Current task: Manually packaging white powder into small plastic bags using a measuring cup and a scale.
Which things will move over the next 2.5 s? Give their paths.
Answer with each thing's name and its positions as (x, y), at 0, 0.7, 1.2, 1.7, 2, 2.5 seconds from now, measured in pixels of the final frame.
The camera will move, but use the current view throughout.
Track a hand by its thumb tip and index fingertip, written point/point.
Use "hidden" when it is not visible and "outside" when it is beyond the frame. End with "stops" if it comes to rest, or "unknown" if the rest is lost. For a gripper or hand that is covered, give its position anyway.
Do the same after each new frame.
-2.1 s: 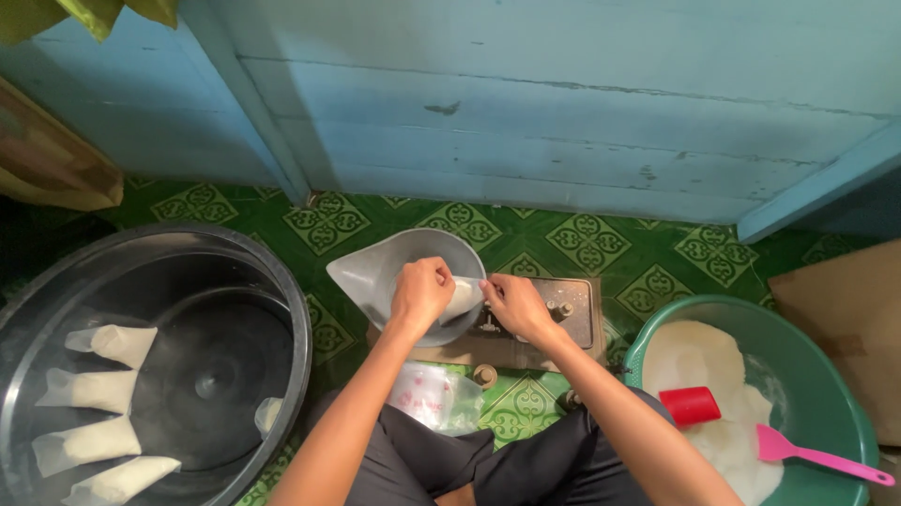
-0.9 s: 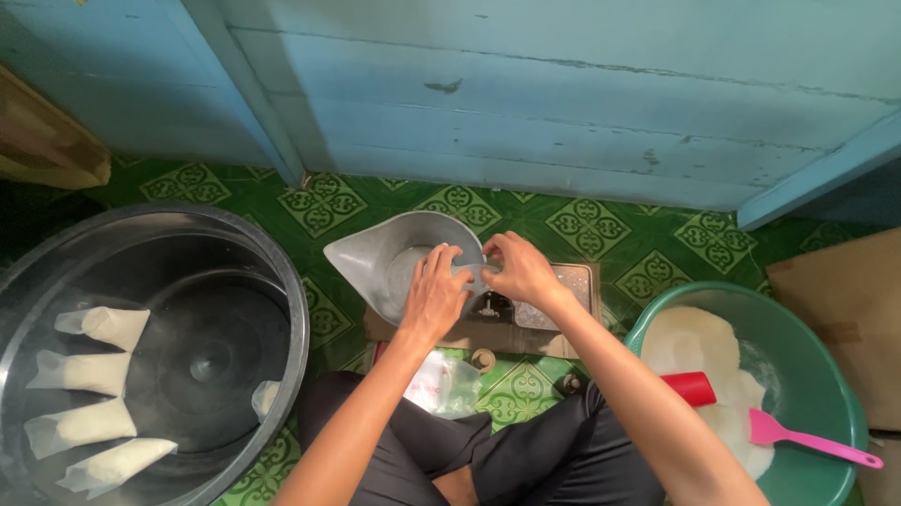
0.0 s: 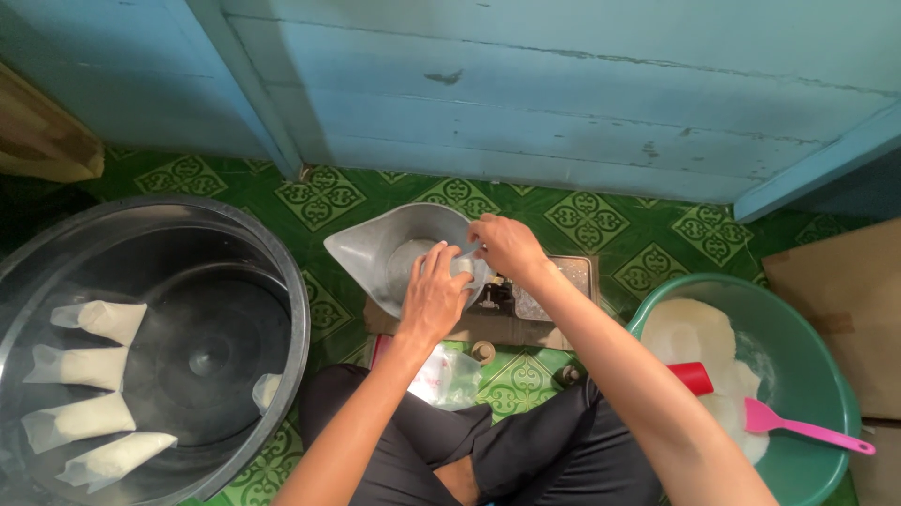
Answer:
red plastic cup: (690, 378) (690, 378) (691, 373) (677, 371) (698, 370) (730, 385)
left hand: (469, 291)/(465, 282) (482, 321)/(456, 290) outside/(524, 456) outside/(527, 457) outside/(529, 453) outside/(527, 454)
right hand: (478, 257)/(479, 243) (518, 274)/(516, 265) (690, 367)/(695, 359) (657, 381)/(702, 359) (678, 390)/(719, 354) (707, 388)/(758, 386)

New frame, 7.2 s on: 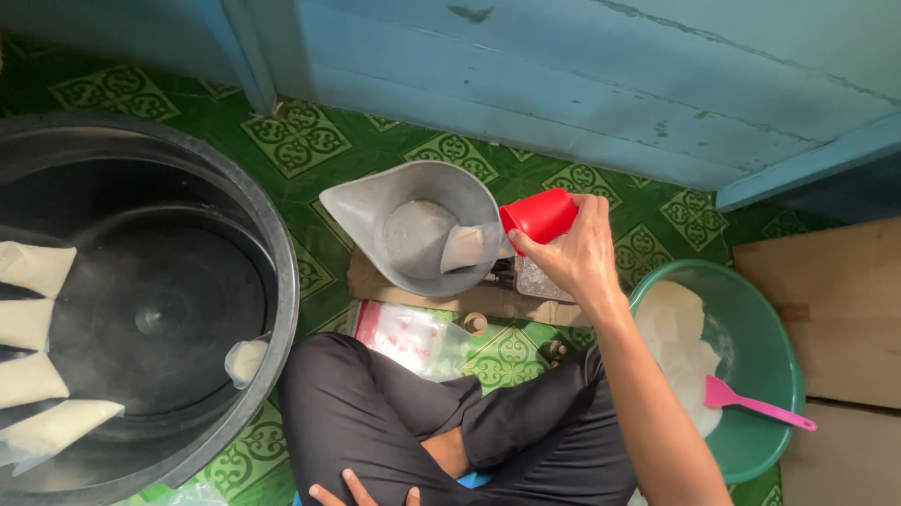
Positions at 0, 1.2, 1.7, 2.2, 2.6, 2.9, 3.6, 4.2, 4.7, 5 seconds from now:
red plastic cup: (538, 218) (533, 217) (532, 221) (525, 221) (527, 220) (527, 223) (535, 220) (521, 222) stops
right hand: (516, 234)/(570, 204) (509, 236)/(563, 204) (508, 236)/(561, 207) (503, 240)/(552, 205) (505, 242)/(553, 202) (507, 241)/(557, 208) (512, 238)/(566, 206) (498, 240)/(551, 208) stops

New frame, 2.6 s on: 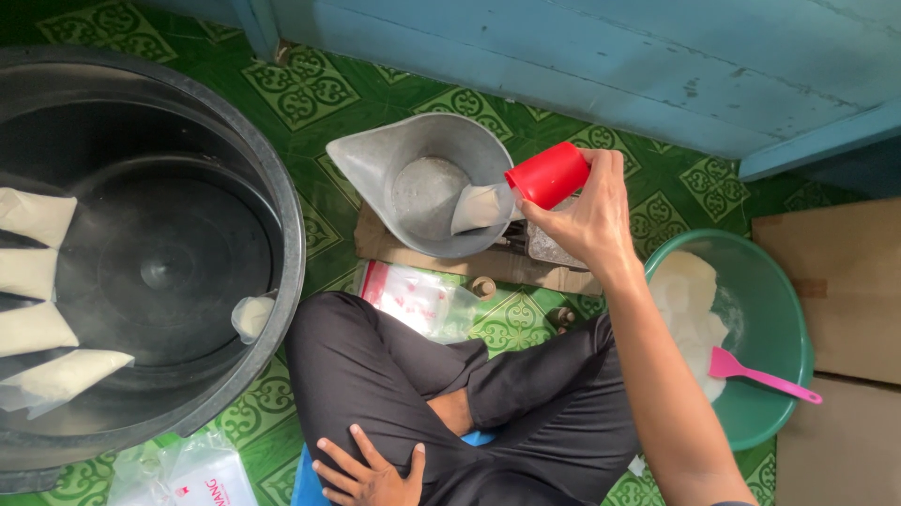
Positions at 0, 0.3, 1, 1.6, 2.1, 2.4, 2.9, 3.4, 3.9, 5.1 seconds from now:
red plastic cup: (548, 176) (547, 180) (556, 176) (541, 178) (539, 176) (539, 175) (557, 172) (552, 171) (537, 175) (667, 241)
right hand: (523, 199)/(577, 157) (526, 198)/(580, 164) (530, 195)/(589, 162) (515, 196)/(574, 164) (510, 195)/(570, 158) (509, 195)/(570, 157) (528, 192)/(589, 159) (524, 192)/(583, 153) (510, 199)/(569, 156) (680, 243)/(685, 236)

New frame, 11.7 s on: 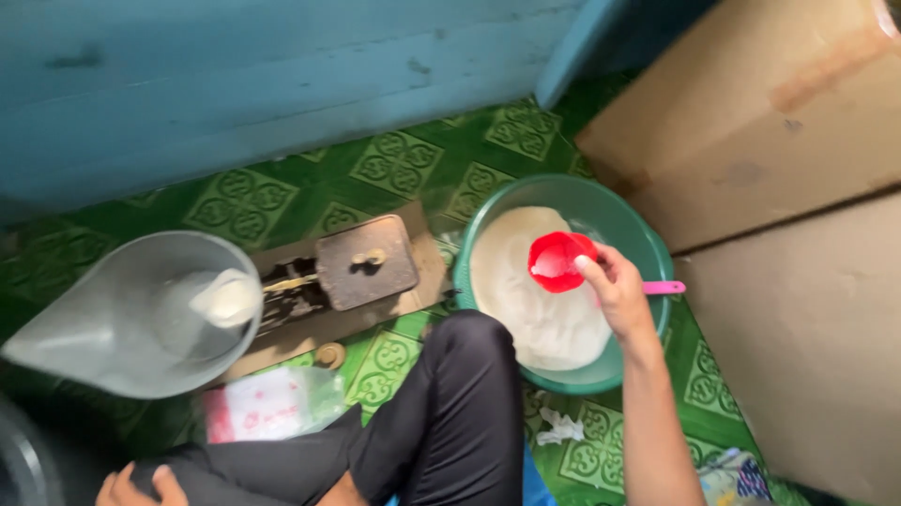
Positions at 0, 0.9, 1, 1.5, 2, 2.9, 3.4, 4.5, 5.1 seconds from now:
red plastic cup: (562, 260) (217, 261) (210, 267) (179, 275) (193, 273) (190, 276) (193, 272) (180, 283) (179, 285)
left hand: (164, 470)/(136, 468) (146, 461)/(147, 460) (146, 462)/(147, 461) (143, 464)/(145, 464) stops
right hand: (583, 263)/(576, 244) (206, 285)/(243, 227) (201, 294)/(237, 230) (176, 306)/(191, 242) (183, 314)/(216, 241) (182, 315)/(208, 245) (190, 311)/(211, 244) (174, 324)/(195, 252) (174, 325)/(191, 253)

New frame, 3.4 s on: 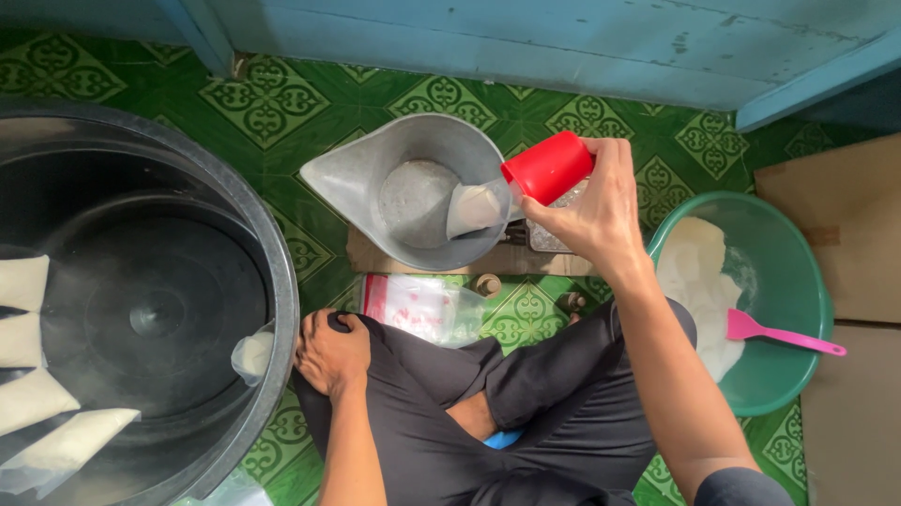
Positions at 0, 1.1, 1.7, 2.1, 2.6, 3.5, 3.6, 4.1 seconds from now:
red plastic cup: (546, 169) (535, 174) (536, 175) (539, 174) (546, 173) (547, 173) (548, 173) (562, 190)
right hand: (524, 202)/(577, 149) (510, 208)/(564, 151) (509, 209)/(564, 151) (517, 210)/(570, 152) (522, 211)/(576, 152) (519, 209)/(578, 153) (524, 207)/(583, 156) (561, 201)/(592, 180)

